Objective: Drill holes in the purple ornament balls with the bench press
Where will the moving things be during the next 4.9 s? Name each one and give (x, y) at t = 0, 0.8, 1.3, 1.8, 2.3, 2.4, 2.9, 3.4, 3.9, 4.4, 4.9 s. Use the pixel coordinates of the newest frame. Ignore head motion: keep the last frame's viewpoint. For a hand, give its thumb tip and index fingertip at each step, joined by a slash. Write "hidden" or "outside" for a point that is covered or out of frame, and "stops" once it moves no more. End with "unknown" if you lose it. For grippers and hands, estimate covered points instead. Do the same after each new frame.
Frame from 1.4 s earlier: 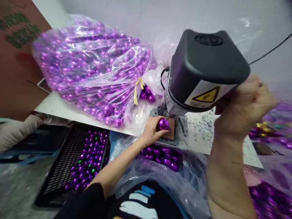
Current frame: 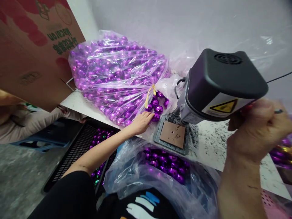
press lever with red grip: (249, 109) (251, 108) (252, 107) (256, 101) (249, 117) (242, 129) (223, 138) (220, 139) (245, 123) (254, 109) (255, 105)
purple ornament ball: (156, 117) (163, 135) (167, 130) (176, 130) (175, 130) (175, 131) (175, 131) (175, 130) (175, 130) hidden hidden
purple ornament ball: (159, 109) (159, 109) (159, 109) (159, 109) (159, 109) (159, 109) (159, 109) (159, 109) (159, 109) (159, 109) (171, 128)
left hand: (149, 123)/(156, 115) (163, 133)/(167, 130) (171, 134)/(167, 125) (180, 134)/(176, 125) (179, 134)/(176, 126) (179, 134)/(176, 126) (179, 134)/(176, 126) (179, 134)/(176, 126) (180, 134)/(176, 126) (168, 140)/(169, 128) (171, 126)/(172, 121)
right hand: (267, 99)/(241, 112) (276, 78)/(241, 105) (277, 80)/(244, 98) (277, 80)/(240, 97) (260, 108)/(238, 117) (249, 121)/(232, 123) (222, 138)/(219, 129) (218, 139)/(217, 132) (251, 119)/(232, 118) (266, 91)/(237, 106) (260, 84)/(240, 102)

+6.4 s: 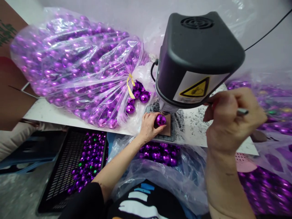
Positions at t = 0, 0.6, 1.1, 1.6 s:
press lever with red grip: (220, 106) (203, 122) (199, 123) (199, 126)
right hand: (225, 93)/(209, 102) (202, 122)/(198, 113) (198, 124)/(197, 114) (202, 123)/(198, 113)

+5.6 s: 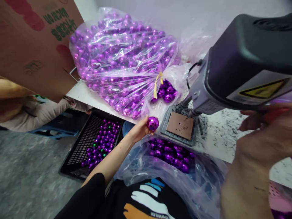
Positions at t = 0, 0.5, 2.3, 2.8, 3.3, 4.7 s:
purple ornament ball: (153, 123) (160, 110) (130, 118) (107, 127) hidden hidden
left hand: (149, 115)/(157, 119) (157, 105)/(160, 105) (127, 111)/(134, 112) (105, 119)/(112, 123) (142, 111)/(135, 106) (172, 120)/(174, 111)

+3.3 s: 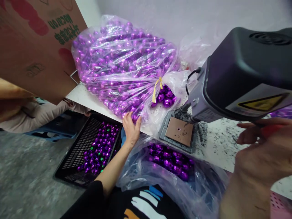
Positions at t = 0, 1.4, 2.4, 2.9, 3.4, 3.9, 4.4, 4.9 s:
press lever with red grip: (271, 130) (276, 126) (279, 125) (276, 126) (276, 126) (288, 109) outside outside
purple ornament ball: hidden (170, 123) (172, 124) (161, 122) (168, 127) (171, 128) (171, 129) (176, 122)
left hand: (141, 116)/(134, 110) (170, 126)/(173, 116) (169, 119)/(175, 122) (159, 114)/(169, 120) (174, 132)/(172, 122) (176, 137)/(172, 119) (176, 137)/(171, 118) (181, 125)/(177, 118)
right hand: outside/(260, 125) outside/(263, 118) outside/(263, 118) outside/(266, 119) outside/(265, 118) outside/(274, 108) unknown

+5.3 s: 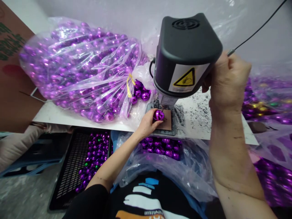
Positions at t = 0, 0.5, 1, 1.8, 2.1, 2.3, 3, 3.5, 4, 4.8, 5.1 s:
press lever with red grip: (219, 66) (220, 64) (219, 78) (198, 112) (197, 114) (196, 114) (220, 66) (218, 72) (218, 69) stops
purple ornament ball: hidden (133, 100) (133, 100) (133, 100) (133, 100) (133, 100) (133, 100) (137, 103) (142, 107) (152, 116) (157, 116)
left hand: (162, 120)/(159, 110) (165, 121)/(162, 111) (167, 119)/(161, 111) (167, 119)/(161, 111) (166, 119)/(161, 111) (167, 119)/(161, 111) (164, 124)/(157, 114) (136, 103)/(137, 97) (139, 107)/(141, 101) (150, 112)/(154, 113) (162, 119)/(157, 110)
right hand: (214, 47)/(209, 71) (217, 47)/(207, 70) (214, 65)/(209, 82) (196, 111)/(189, 104) (193, 115)/(190, 107) (191, 116)/(189, 108) (226, 42)/(204, 70) (219, 45)/(205, 70) (220, 44)/(206, 70) (221, 44)/(204, 68) (223, 43)/(204, 69)

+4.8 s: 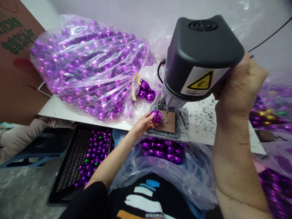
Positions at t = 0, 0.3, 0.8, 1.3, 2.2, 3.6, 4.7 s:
press lever with red grip: (234, 73) (234, 72) (234, 71) (224, 98) (206, 117) (229, 87) (229, 83)
purple ornament ball: (156, 117) (162, 117) (165, 118) (166, 117) (166, 118) hidden hidden
purple ornament ball: (150, 96) (150, 96) (150, 96) (150, 96) (150, 96) (150, 96) (159, 117)
left hand: (155, 113)/(158, 114) (166, 120)/(161, 112) (170, 123)/(165, 113) (170, 122)/(166, 113) (171, 122)/(166, 113) (154, 118)/(155, 109) (164, 119)/(160, 112)
right hand: (239, 47)/(217, 72) (241, 46)/(216, 72) (249, 40)/(219, 72) (228, 86)/(214, 96) (206, 115)/(197, 111) (244, 63)/(217, 84) (243, 65)/(219, 84)

